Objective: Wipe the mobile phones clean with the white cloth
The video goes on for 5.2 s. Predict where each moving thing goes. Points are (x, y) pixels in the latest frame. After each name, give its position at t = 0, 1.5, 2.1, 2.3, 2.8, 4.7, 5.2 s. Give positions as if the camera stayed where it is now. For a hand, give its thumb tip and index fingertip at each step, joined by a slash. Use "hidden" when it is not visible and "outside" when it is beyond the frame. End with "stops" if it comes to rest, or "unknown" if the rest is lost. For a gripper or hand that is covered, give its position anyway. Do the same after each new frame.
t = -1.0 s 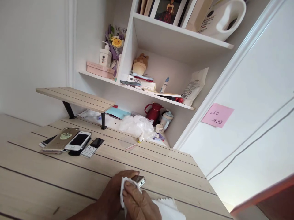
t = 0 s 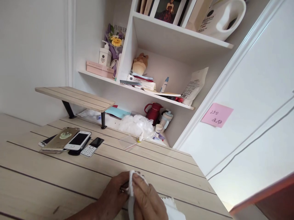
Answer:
gold keypad mobile phone: (128, 186) (129, 183) (130, 180) (129, 183) (129, 184) (131, 185) (130, 187)
left hand: (137, 200)/(143, 178) (118, 183)/(134, 169) (120, 183)/(133, 170) (117, 186)/(133, 169) (117, 185)/(133, 169) (132, 189)/(138, 177) unknown
right hand: (137, 194)/(130, 183) (143, 190)/(133, 182) (140, 195)/(129, 191) (143, 190)/(133, 185) (142, 193)/(131, 186) (134, 195)/(128, 186) (129, 199)/(124, 191)

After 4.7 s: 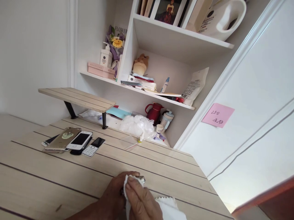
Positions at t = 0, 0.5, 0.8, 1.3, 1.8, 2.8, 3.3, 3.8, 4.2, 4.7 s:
gold keypad mobile phone: (132, 185) (131, 187) (130, 188) (129, 189) (131, 187) (127, 193) stops
white cloth: (159, 204) (158, 204) (157, 202) (157, 202) (155, 202) (151, 204) (150, 205) (151, 207) stops
right hand: (135, 194)/(128, 185) (129, 198)/(125, 189) (142, 192)/(136, 178) (141, 192)/(135, 179) (146, 190)/(139, 175) (140, 191)/(136, 174) (139, 191)/(136, 175) (143, 189)/(137, 173) (140, 195)/(133, 182) (133, 201)/(127, 187)

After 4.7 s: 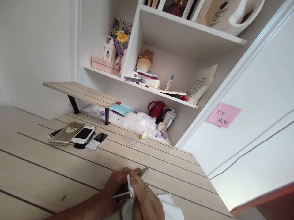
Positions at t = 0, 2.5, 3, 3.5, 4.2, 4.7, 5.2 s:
left hand: (135, 194)/(140, 180) (138, 190)/(137, 192) (138, 191)/(136, 193) (139, 193)/(141, 187) unknown
right hand: (136, 195)/(131, 181) (141, 187)/(138, 171) (141, 188)/(137, 171) (142, 188)/(134, 178) (132, 201)/(123, 191) (137, 199)/(126, 189) (137, 197)/(128, 184)

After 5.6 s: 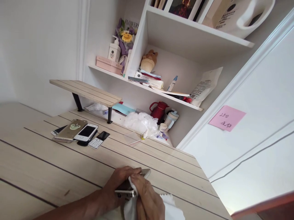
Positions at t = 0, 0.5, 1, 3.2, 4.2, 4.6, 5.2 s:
white cloth: (154, 203) (156, 203) (154, 202) (155, 202) (152, 200) (145, 194) (146, 193)
left hand: (135, 193)/(139, 176) (135, 193)/(138, 173) (140, 184)/(136, 192) (138, 191)/(137, 187) (141, 185)/(138, 191) (142, 184)/(150, 177) (145, 183)/(149, 178)
right hand: (141, 192)/(133, 178) (139, 192)/(133, 177) (144, 187)/(139, 172) (141, 191)/(134, 178) (145, 183)/(140, 171) (151, 171)/(145, 166) (151, 174)/(148, 169)

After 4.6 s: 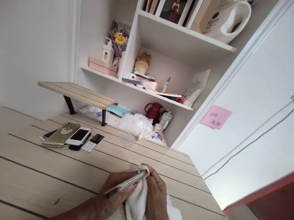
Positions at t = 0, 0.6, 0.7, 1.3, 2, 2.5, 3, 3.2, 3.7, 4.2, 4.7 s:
gold keypad mobile phone: (127, 183) (126, 182) (127, 182) (141, 170) (132, 186) (132, 186) (132, 180) (132, 184) (132, 181) (132, 183) (132, 185)
white cloth: (140, 197) (141, 195) (141, 196) (148, 194) (153, 203) (153, 203) (150, 204) (147, 203) (152, 203) (147, 202) (142, 203)
left hand: (137, 187)/(144, 179) (139, 185)/(144, 180) (139, 184)/(143, 180) (131, 168)/(129, 169) (130, 197)/(141, 186) (126, 197)/(137, 187) (124, 194)/(134, 178) (127, 195)/(136, 181) (126, 194)/(135, 178) (127, 195)/(135, 183) (129, 195)/(135, 186)
right hand: (146, 173)/(140, 168) (145, 175)/(143, 171) (145, 175)/(143, 172) (155, 168)/(155, 169) (146, 194)/(135, 183) (143, 193)/(133, 184) (140, 191)/(132, 183) (142, 188)/(135, 179) (138, 190)/(131, 182) (141, 190)/(134, 180) (142, 188)/(136, 177)

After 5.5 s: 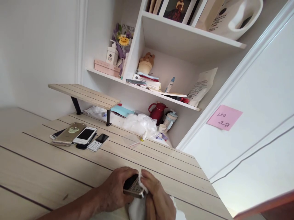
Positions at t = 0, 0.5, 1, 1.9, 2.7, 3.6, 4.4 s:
left hand: (131, 195)/(139, 184) (129, 193)/(138, 178) (130, 194)/(137, 185) (135, 195)/(138, 191) (133, 199)/(138, 189) (133, 197)/(138, 187) (133, 197)/(140, 185)

